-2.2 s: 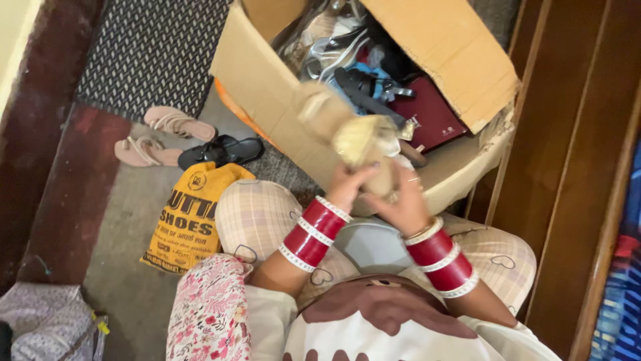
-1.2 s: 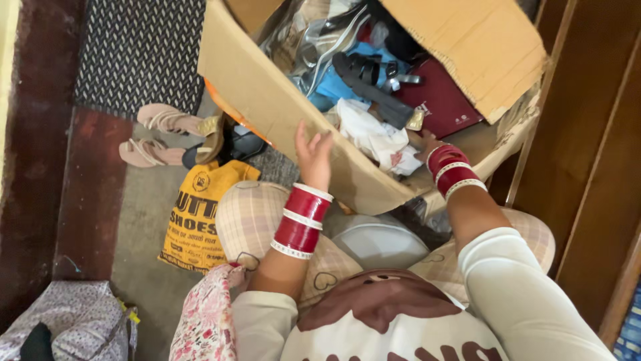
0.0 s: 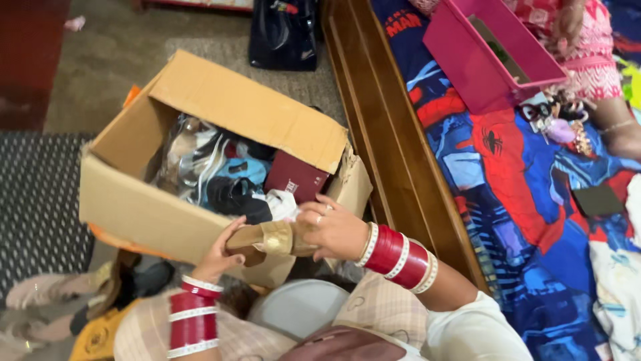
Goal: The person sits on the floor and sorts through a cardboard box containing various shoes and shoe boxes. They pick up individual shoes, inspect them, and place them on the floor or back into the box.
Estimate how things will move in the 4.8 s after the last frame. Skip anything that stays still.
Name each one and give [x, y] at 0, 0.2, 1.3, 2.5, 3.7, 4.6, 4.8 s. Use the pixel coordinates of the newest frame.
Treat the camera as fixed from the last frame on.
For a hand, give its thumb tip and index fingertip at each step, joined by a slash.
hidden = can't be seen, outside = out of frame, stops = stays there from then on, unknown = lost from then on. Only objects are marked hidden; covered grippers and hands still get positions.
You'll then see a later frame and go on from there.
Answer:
gold-strap heeled sandal: [272, 239] [252, 241] [149, 281] stops
black strappy sandal: [236, 198] [236, 198] [236, 198] [236, 198] [179, 198] outside outside
left hand: [247, 258]/[240, 221] [248, 280]/[234, 252] [283, 222]/[253, 204] [271, 234]/[240, 210] [118, 213]/[119, 208] [268, 231]/[228, 213] [254, 238]/[225, 220]
right hand: [320, 257]/[311, 239] [274, 226]/[263, 220] [314, 219]/[307, 192] [286, 234]/[292, 219] [286, 250]/[298, 241] [301, 211]/[308, 191] [307, 202]/[312, 180]

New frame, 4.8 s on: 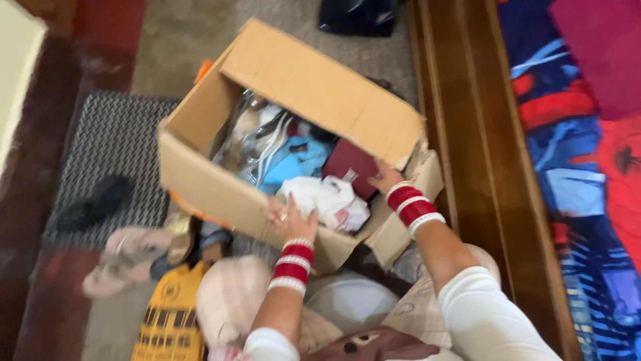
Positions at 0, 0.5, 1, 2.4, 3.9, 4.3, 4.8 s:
black buckled slide sandal: hidden [366, 127] [366, 127] [356, 134] [350, 179] [333, 209] [267, 223]
large cardboard box: [301, 148] [295, 133] [299, 132] [313, 156] stops
left hand: [315, 213]/[289, 193] [308, 218]/[292, 201] [308, 222]/[298, 208] [320, 227]/[312, 207] [347, 229]/[338, 211] [363, 239]/[356, 231] [292, 222]/[300, 230]
right hand: [368, 181]/[375, 158] [404, 99]/[422, 57] [396, 137]/[404, 142] [361, 170]/[389, 154] [364, 237]/[402, 209] [359, 252]/[389, 232] [363, 254]/[385, 204]

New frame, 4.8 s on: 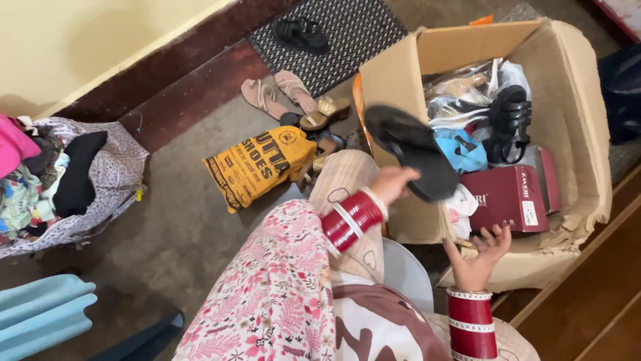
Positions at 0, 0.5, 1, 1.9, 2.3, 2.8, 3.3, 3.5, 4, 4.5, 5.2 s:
black buckled slide sandal: [411, 151] [263, 71] [263, 71] [263, 71] [263, 71] [263, 71] [263, 71] [263, 71] [263, 71] [263, 71] [306, 68]
black strappy sandal: [510, 123] [510, 123] [510, 123] [484, 131] [466, 184] [468, 203] [429, 187] [422, 156] [380, 112] [320, 72] [345, 68]
left hand: [415, 171]/[411, 183] [378, 128]/[382, 135] [433, 189]/[431, 167] [435, 203]/[433, 200] [432, 214]/[422, 192] [429, 221]/[429, 204] [387, 179]/[393, 179] [371, 158]/[384, 156] [345, 133]/[359, 131] [314, 96]/[316, 97] [313, 62]/[292, 66]
right hand: [446, 242]/[507, 227] [430, 255]/[467, 234] [413, 249]/[426, 236] [474, 167]/[473, 170] [490, 191]/[478, 194] [466, 209]/[462, 210] [425, 223]/[456, 204] [409, 219]/[437, 203] [411, 209]/[442, 182] [424, 177]/[456, 155] [464, 244]/[508, 234]

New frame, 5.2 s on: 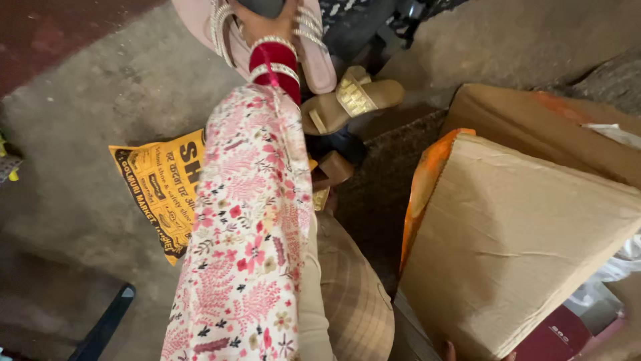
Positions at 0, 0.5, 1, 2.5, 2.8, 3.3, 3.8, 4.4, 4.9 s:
black buckled slide sandal: [262, 6] [247, 7] [141, 100] stops
large cardboard box: [541, 241] [541, 241] [524, 295] [505, 266] [530, 293] [516, 282] [511, 301] stops
left hand: outside [275, 13]/[252, 21] [332, 201]/[339, 191] [392, 359]/[417, 347] [398, 349]/[428, 340] [380, 354]/[426, 340] [390, 351]/[427, 335] [383, 360]/[416, 333] [383, 358]/[420, 336]
right hand: [453, 329]/[514, 341] [452, 341]/[517, 354] [406, 317]/[452, 308] outside/[432, 354] [407, 360]/[436, 346] [409, 343]/[422, 325] outside outside outside

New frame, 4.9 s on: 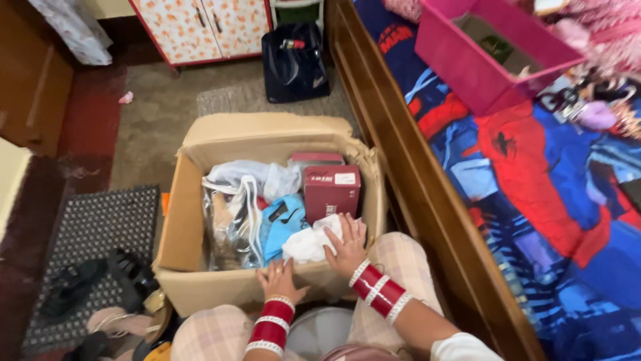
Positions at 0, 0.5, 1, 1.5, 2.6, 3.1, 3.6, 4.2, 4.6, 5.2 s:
clear bag of white sandals: [233, 223] [233, 223] [233, 223] [233, 223] [226, 215] [222, 216] [291, 230] [289, 265] [288, 270] [296, 250]
left hand: [308, 286]/[289, 255] [305, 281]/[286, 257] [302, 278]/[286, 257] [297, 276]/[281, 248] [251, 225]/[240, 221] [222, 228]/[223, 228] [323, 263]/[324, 261] [324, 285]/[324, 275] [327, 318]/[316, 297] [265, 283]/[271, 275]
right hand: [326, 245]/[325, 227] [323, 246]/[320, 218] [317, 241]/[318, 212] [300, 273]/[307, 259] [297, 276]/[304, 254] [297, 260]/[299, 235] [323, 262]/[341, 207] [328, 269]/[330, 224] [329, 272]/[319, 253] [337, 269]/[325, 253]

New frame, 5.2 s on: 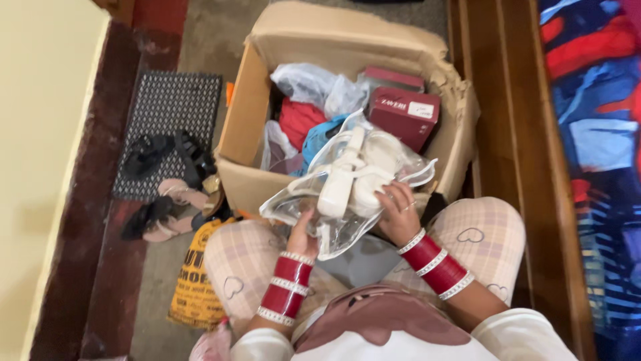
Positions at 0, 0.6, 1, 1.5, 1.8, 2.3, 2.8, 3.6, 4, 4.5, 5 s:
clear bag of white sandals: [349, 186] [356, 183] [361, 181] [359, 184] [360, 185] [358, 187] [358, 185] [160, 189] [142, 277] [170, 252] [115, 251]
left hand: [309, 209]/[316, 202] [320, 210]/[327, 204] [321, 215]/[312, 198] [323, 219]/[310, 200] [324, 221]/[294, 199] [316, 216]/[308, 203] [316, 215]/[307, 198] [178, 238]/[124, 248] [164, 278]/[143, 284] [172, 253]/[152, 259] [219, 187]/[202, 178]
right hand: [384, 213]/[377, 195] [383, 221]/[380, 199] [376, 238]/[379, 220] [375, 241]/[374, 226] [371, 243]/[367, 232] [369, 245]/[367, 232] [419, 199]/[451, 185] [396, 205]/[417, 182] [311, 209]/[304, 185] [337, 193]/[319, 165] [321, 211]/[306, 181]

